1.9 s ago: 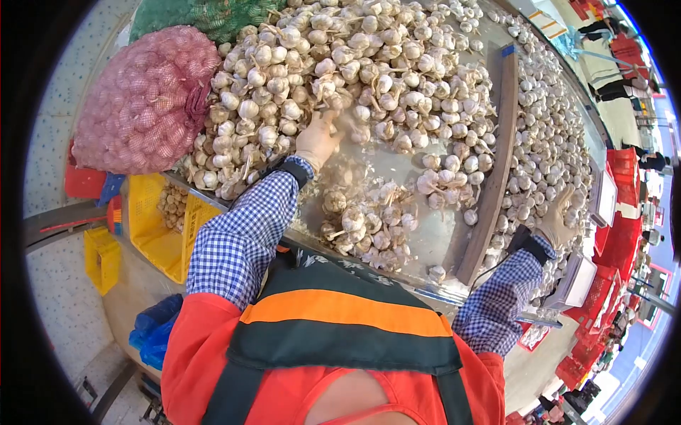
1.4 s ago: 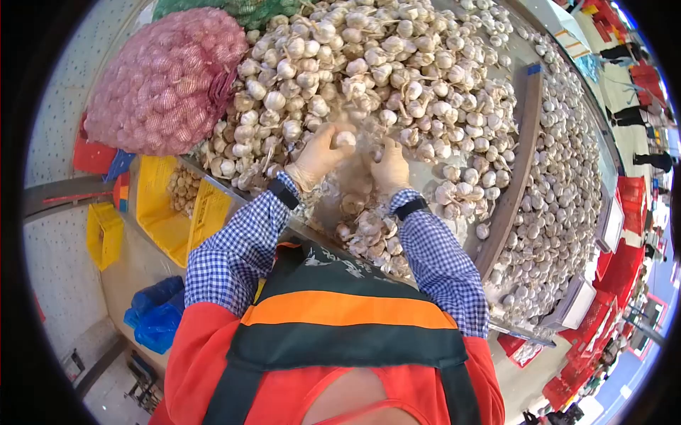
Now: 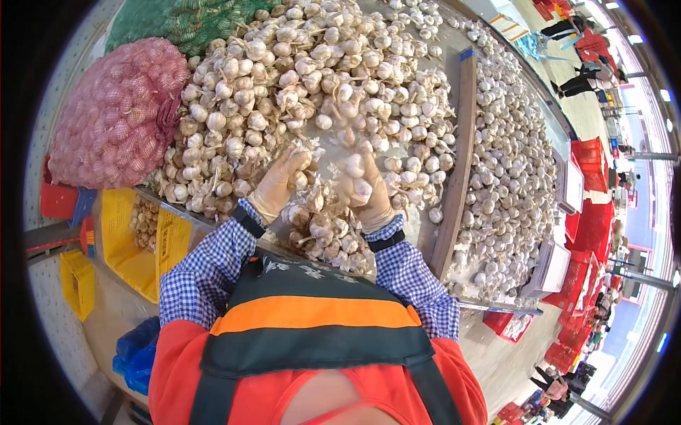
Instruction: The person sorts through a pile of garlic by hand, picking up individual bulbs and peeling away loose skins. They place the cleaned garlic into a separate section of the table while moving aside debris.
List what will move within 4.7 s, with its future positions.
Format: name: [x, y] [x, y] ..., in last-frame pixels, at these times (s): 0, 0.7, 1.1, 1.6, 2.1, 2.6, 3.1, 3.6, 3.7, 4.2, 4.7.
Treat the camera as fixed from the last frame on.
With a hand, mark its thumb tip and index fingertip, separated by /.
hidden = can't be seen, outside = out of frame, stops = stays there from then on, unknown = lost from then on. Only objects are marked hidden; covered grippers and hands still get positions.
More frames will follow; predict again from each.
handful of garlic bulbs: [356, 181] [329, 199] [446, 191] hidden hidden hidden hidden hidden hidden hidden hidden
white garlic bulb: hidden hidden hidden hidden hidden [312, 139] [342, 169] hidden hidden hidden hidden
handful of garlic bulbs: hidden hidden hidden hidden hidden [348, 163] [367, 185] [507, 183] hidden hidden hidden
left hand: [303, 156]/[308, 152] [319, 177]/[325, 162] [336, 157]/[326, 144] [357, 226]/[355, 207] [310, 136]/[296, 126] [319, 138]/[305, 125] [345, 174]/[348, 158] [343, 140]/[337, 123] [341, 150]/[341, 134] [341, 214]/[348, 194] [304, 158]/[307, 142]
right hand: [373, 155]/[343, 169] [328, 196]/[325, 185] [462, 187]/[454, 183] [323, 119]/[327, 109] [333, 151]/[342, 138] [348, 153]/[342, 149] [388, 168]/[365, 165] [501, 181]/[499, 170] [515, 164]/[506, 152] [351, 170]/[356, 159] [383, 148]/[384, 134]

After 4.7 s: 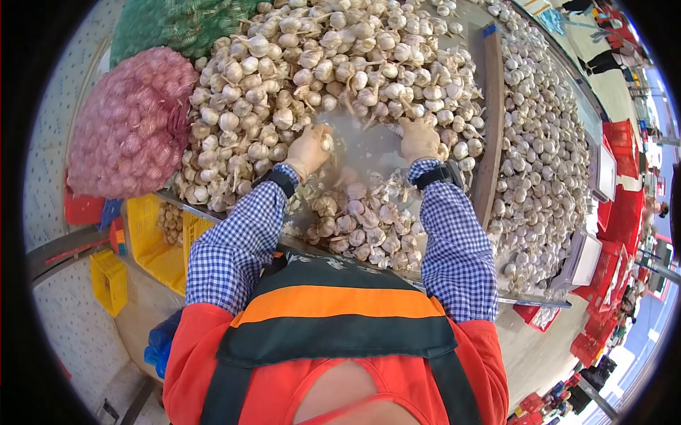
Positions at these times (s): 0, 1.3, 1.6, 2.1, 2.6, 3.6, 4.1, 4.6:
white garlic bulb: hidden hidden hidden hidden [277, 159] [535, 159] hidden hidden
left hand: [324, 150]/[326, 133] [285, 160]/[279, 147] [260, 160]/[258, 151] [280, 142]/[273, 130] [255, 176]/[245, 156] [280, 186]/[282, 169] [234, 162]/[237, 160] [250, 194]/[245, 188]
right hand: [407, 135]/[408, 120] [394, 159]/[396, 149] [335, 167]/[327, 165] [297, 156]/[295, 157] [274, 170]/[275, 151] [553, 169]/[547, 142] [289, 205]/[286, 189] [270, 196]/[267, 182]

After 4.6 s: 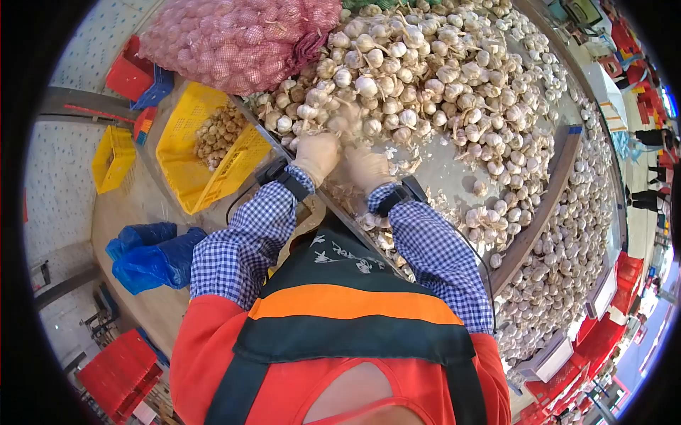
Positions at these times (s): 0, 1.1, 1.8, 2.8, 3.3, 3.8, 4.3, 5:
white garlic bulb: hidden hidden hidden hidden [415, 149] [441, 171] hidden hidden
left hand: [334, 153]/[331, 144] [409, 185]/[412, 194] [373, 150]/[367, 130] [375, 124]/[374, 126] [405, 143]/[388, 135] [423, 150]/[411, 139] [435, 161]/[444, 156] [406, 132]/[399, 116]
right hand: [350, 165]/[352, 152] [406, 211]/[415, 188] [572, 258]/[572, 241] [412, 120]/[419, 119] [412, 145]/[415, 139] [442, 175]/[443, 167] [556, 241]/[561, 221] [574, 212]/[575, 207]

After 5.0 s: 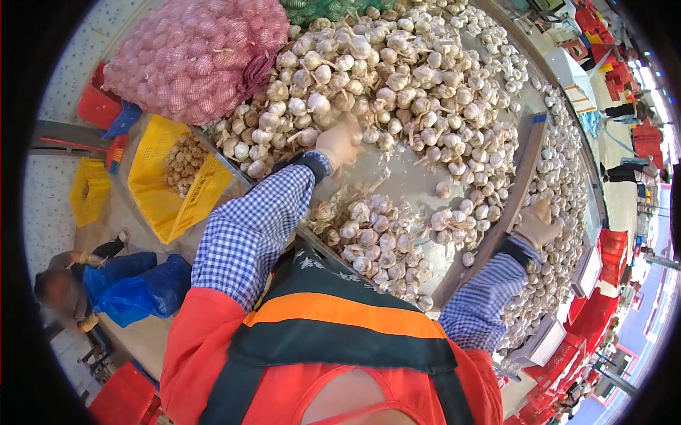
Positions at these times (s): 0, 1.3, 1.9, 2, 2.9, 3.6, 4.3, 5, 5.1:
handful of garlic bulbs: hidden hidden hidden hidden [341, 173] [464, 236] hidden hidden hidden
left hand: [361, 144]/[353, 129] [290, 177]/[284, 168] [267, 172]/[258, 169] [261, 171]/[247, 166] [291, 177]/[293, 155] [379, 211]/[376, 188] [285, 180]/[281, 166] [298, 176]/[305, 157] [307, 187]/[309, 166]
right hand: [544, 202]/[544, 196] [536, 223]/[532, 210] [281, 166]/[283, 155] [285, 180]/[286, 165] [336, 164]/[326, 162] [489, 242]/[482, 228] [327, 166]/[334, 155] [336, 186]/[337, 174] [352, 184]/[358, 170]

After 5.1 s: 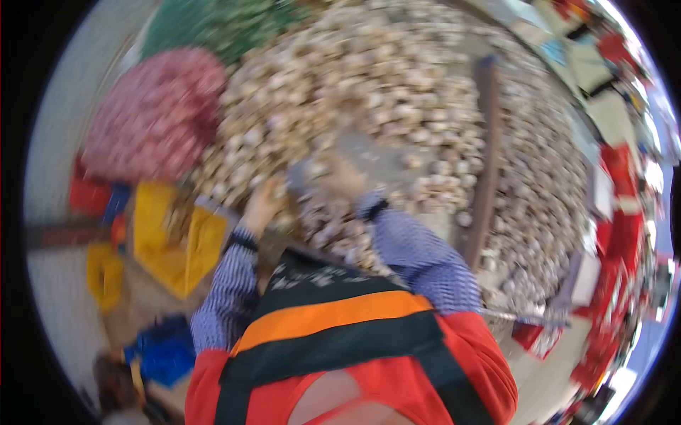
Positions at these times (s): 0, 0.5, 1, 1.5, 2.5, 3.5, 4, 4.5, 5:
pair of garlic bulbs: hidden hidden hidden hidden hidden hidden [253, 193] [331, 186] [517, 206]
left hand: [283, 200]/[279, 180] [309, 189]/[320, 182] [269, 200]/[263, 183] [278, 194]/[281, 168] [294, 168]/[303, 165] [273, 190]/[273, 180] [235, 177]/[261, 175] [336, 188]/[331, 170] [280, 153]/[270, 146]
right hand: [315, 181]/[318, 168] [326, 200]/[324, 187] [541, 209]/[534, 198] [296, 231]/[290, 225] [321, 163]/[309, 163] [334, 134]/[332, 129] [293, 158]/[287, 145] [339, 179]/[323, 180] [534, 201]/[527, 187]

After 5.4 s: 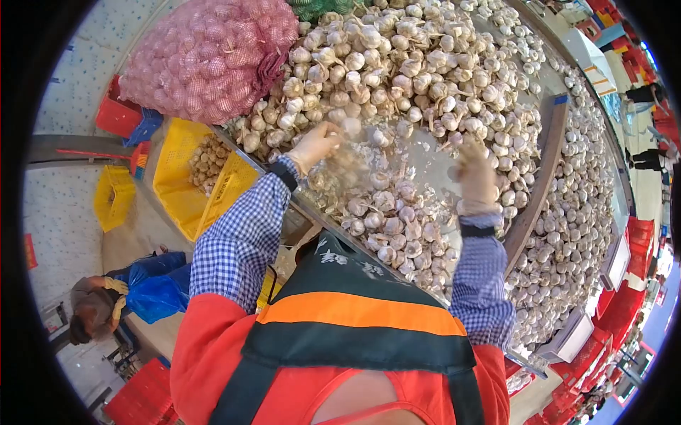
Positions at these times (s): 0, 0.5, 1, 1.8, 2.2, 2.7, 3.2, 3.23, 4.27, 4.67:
handful of pinkish garlic bulbs: hidden hidden hidden [406, 195] [421, 205] [449, 231] [443, 244] [445, 245] hidden hidden
left hand: [336, 139]/[333, 132] [301, 138]/[297, 125] [335, 189]/[328, 182] [333, 150]/[338, 161] [405, 166]/[401, 183] [448, 206]/[432, 209] [438, 243]/[438, 222] [439, 243]/[439, 223] [443, 211]/[455, 223] [440, 207]/[442, 186]
right hand: [468, 150]/[463, 139] [359, 150]/[362, 134] [337, 129]/[334, 113] [415, 177]/[394, 170] [442, 200]/[415, 182] [475, 229]/[449, 210] [459, 240]/[442, 226] [463, 240]/[445, 225] [522, 256]/[518, 239] [534, 250]/[527, 244]

